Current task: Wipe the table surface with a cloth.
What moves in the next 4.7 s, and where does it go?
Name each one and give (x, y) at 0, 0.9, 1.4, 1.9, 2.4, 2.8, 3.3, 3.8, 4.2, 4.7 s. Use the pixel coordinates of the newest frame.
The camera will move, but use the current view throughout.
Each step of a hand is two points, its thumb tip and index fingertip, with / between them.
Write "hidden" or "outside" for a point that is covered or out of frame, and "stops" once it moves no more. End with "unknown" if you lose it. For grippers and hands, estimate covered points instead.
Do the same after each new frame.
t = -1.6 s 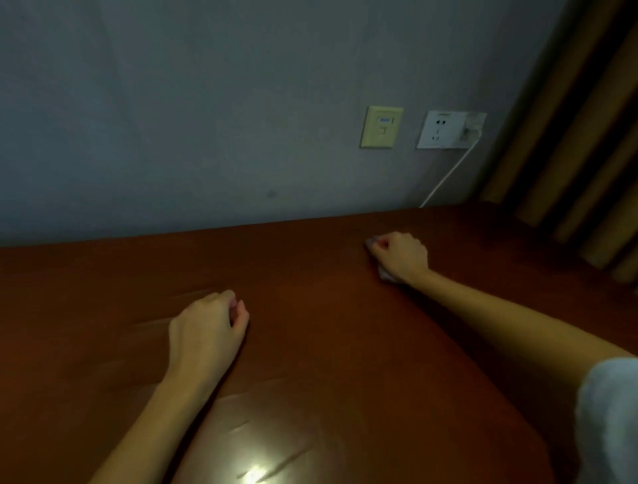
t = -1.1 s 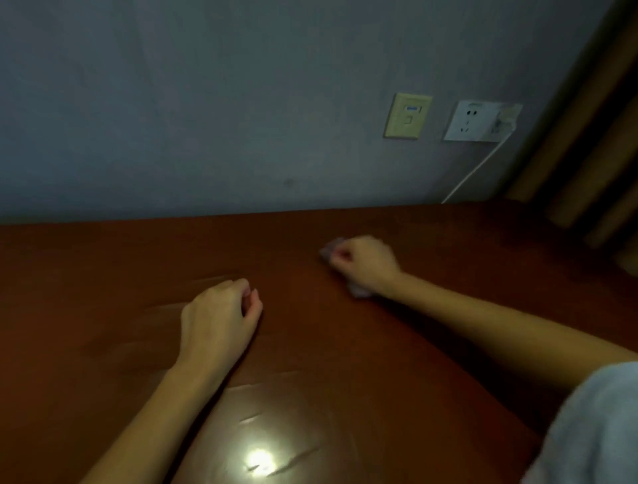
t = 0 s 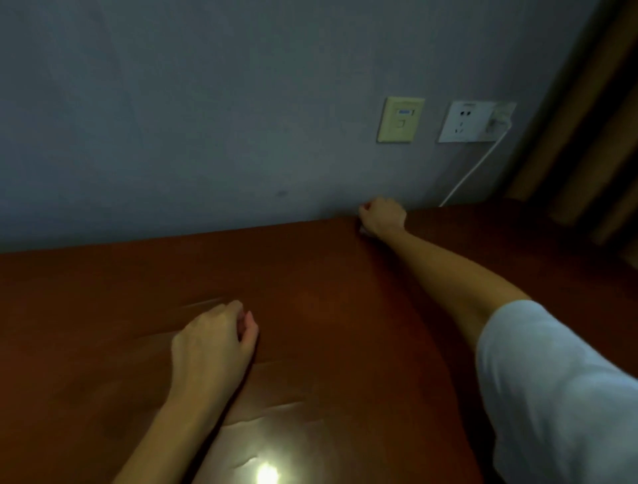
small gray cloth: (366, 222) (372, 249) (424, 315) (312, 385) (490, 321) (313, 481) (454, 338) outside (491, 440) outside
left hand: (251, 313)/(241, 333) (249, 310)/(242, 331) (247, 313)/(239, 338) (243, 335)/(235, 359) (246, 336)/(238, 362) (245, 339)/(234, 361) (257, 354)/(248, 379) (291, 409)/(278, 437) outside outside
right hand: (363, 207)/(371, 217) (366, 232)/(368, 240) (409, 299)/(410, 308) (295, 377)/(301, 378) (482, 293)/(479, 303) outside/(302, 480) (445, 310)/(444, 312) outside (474, 422)/(472, 416) outside

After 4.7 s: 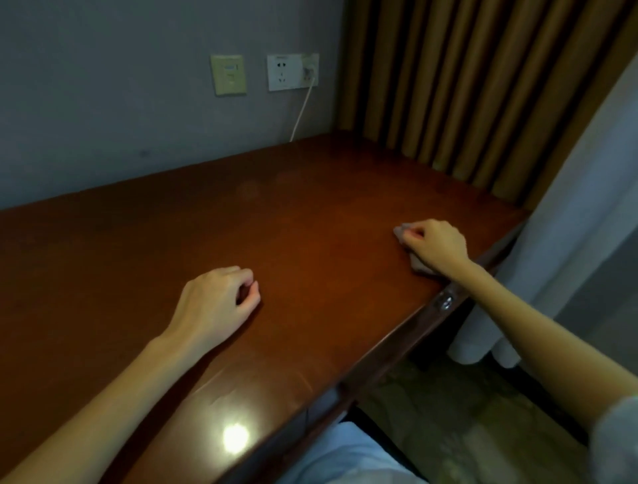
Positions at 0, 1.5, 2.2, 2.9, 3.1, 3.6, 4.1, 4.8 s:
small gray cloth: (411, 245) (469, 223) (407, 258) (420, 265) (354, 275) (374, 260) (349, 240) (370, 259)
left hand: (257, 280)/(247, 300) (340, 250)/(335, 259) (341, 249)/(336, 259) (338, 241)/(332, 255) (329, 235)/(321, 248) (320, 227)/(315, 240) (218, 252)/(215, 268) (230, 258)/(227, 275)
right hand: (400, 230)/(400, 234) (450, 221)/(480, 227) (390, 267)/(406, 275) (402, 272)/(419, 285) (330, 278)/(358, 287) (356, 260)/(370, 276) (331, 233)/(334, 242) (349, 253)/(357, 265)

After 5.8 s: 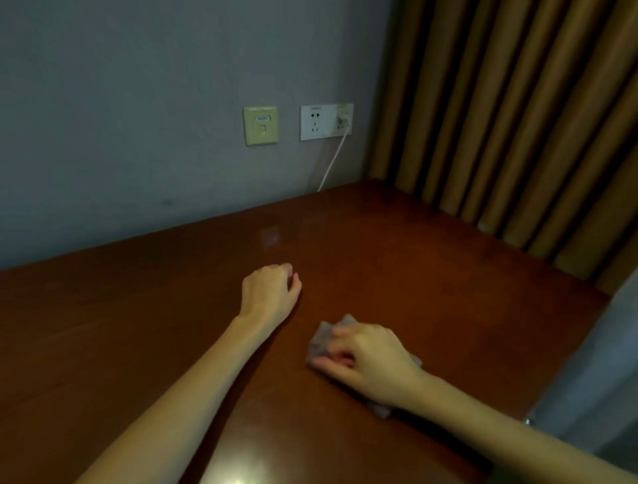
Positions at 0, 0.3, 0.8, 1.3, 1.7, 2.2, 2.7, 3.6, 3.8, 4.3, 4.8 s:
small gray cloth: (341, 352) (391, 292) (317, 287) (339, 295) (350, 256) (285, 257) (331, 247) (290, 243) (255, 223) (323, 224) (285, 207)
left hand: (296, 269)/(289, 283) (295, 270)/(290, 283) (291, 268)/(284, 283) (295, 268)/(289, 282) (291, 267)/(289, 279) (257, 242)/(254, 255) (261, 234)/(258, 246) stops
right hand: (313, 357)/(340, 366) (371, 285)/(392, 300) (297, 287)/(323, 299) (323, 291)/(345, 305) (339, 245)/(340, 257) (267, 254)/(286, 263) (320, 245)/(332, 256) (281, 240)/(294, 250) (245, 217)/(259, 226) (312, 217)/(316, 229) (274, 197)/(284, 206)

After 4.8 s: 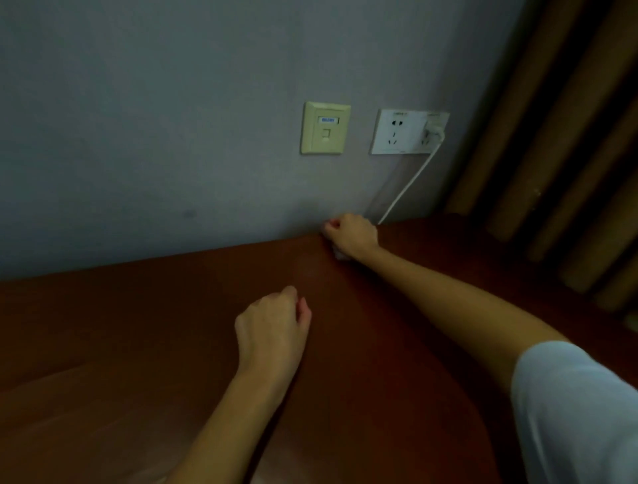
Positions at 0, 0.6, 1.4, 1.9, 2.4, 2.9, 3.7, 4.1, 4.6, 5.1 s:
small gray cloth: (337, 240) (355, 296) (362, 325) (443, 281) (370, 305) (499, 363) (632, 470) (492, 413) outside (608, 422)
left hand: (303, 291)/(296, 308) (305, 291)/(296, 309) (304, 290)/(296, 309) (304, 292)/(297, 312) (303, 292)/(295, 313) (307, 296)/(297, 315) (469, 401)/(462, 426) (439, 381)/(429, 406) (450, 387)/(435, 406) (450, 391)/(435, 403)
right hand: (325, 226)/(336, 239) (338, 288)/(364, 308) (345, 318)/(367, 338) (431, 261)/(425, 267) (353, 294)/(372, 317) (481, 353)/(484, 370) (607, 448)/(616, 480) (464, 396)/(478, 422) outside (593, 399)/(577, 409)

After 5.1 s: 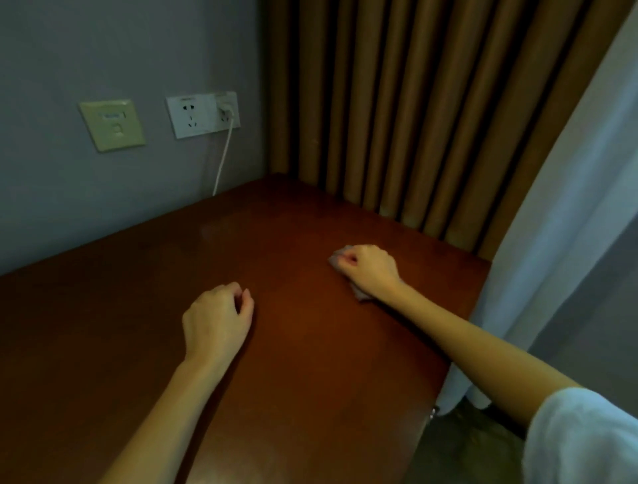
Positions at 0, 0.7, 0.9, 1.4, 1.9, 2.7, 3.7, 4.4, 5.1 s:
small gray cloth: (348, 268) (323, 296) (415, 292) (345, 340) (444, 305) (452, 276) (397, 297) (377, 246) (355, 220)
left hand: (246, 287)/(243, 300) (247, 289)/(243, 305) (247, 289)/(244, 307) (249, 291)/(245, 305) (303, 278)/(298, 294) (336, 267)/(332, 279) (332, 260)/(329, 269) (252, 243)/(249, 257) (253, 244)/(246, 257)
right hand: (337, 259)/(335, 269) (306, 291)/(316, 303) (405, 281)/(409, 296) (326, 340)/(349, 354) (435, 303)/(441, 319) (437, 266)/(453, 285) (384, 297)/(407, 312) (368, 242)/(374, 254) (342, 208)/(340, 212)

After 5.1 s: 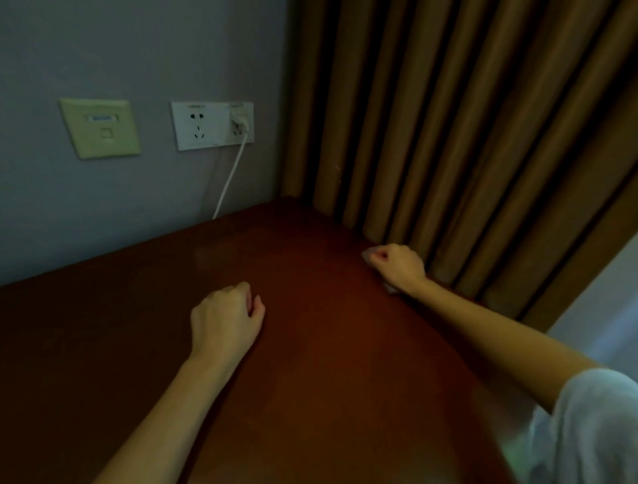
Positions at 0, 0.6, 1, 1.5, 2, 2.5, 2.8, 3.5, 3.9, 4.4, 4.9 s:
small gray cloth: (380, 266) (282, 279) (366, 281) (260, 263) (325, 262) (233, 253) (298, 238) (225, 231) (282, 253) (227, 220) (280, 249)
left hand: (258, 293)/(247, 310) (255, 289)/(246, 304) (255, 289)/(250, 307) (238, 279)/(233, 295) (209, 276)/(205, 292) (209, 273)/(204, 286) (209, 274)/(206, 288) (210, 269)/(206, 283) stops
right hand: (365, 251)/(361, 254) (263, 271)/(274, 286) (354, 272)/(352, 282) (244, 256)/(258, 272) (313, 253)/(314, 266) (214, 245)/(228, 258) (284, 224)/(287, 227) (211, 223)/(224, 237) (266, 246)/(269, 255) (214, 210)/(224, 224) (264, 243)/(271, 257)

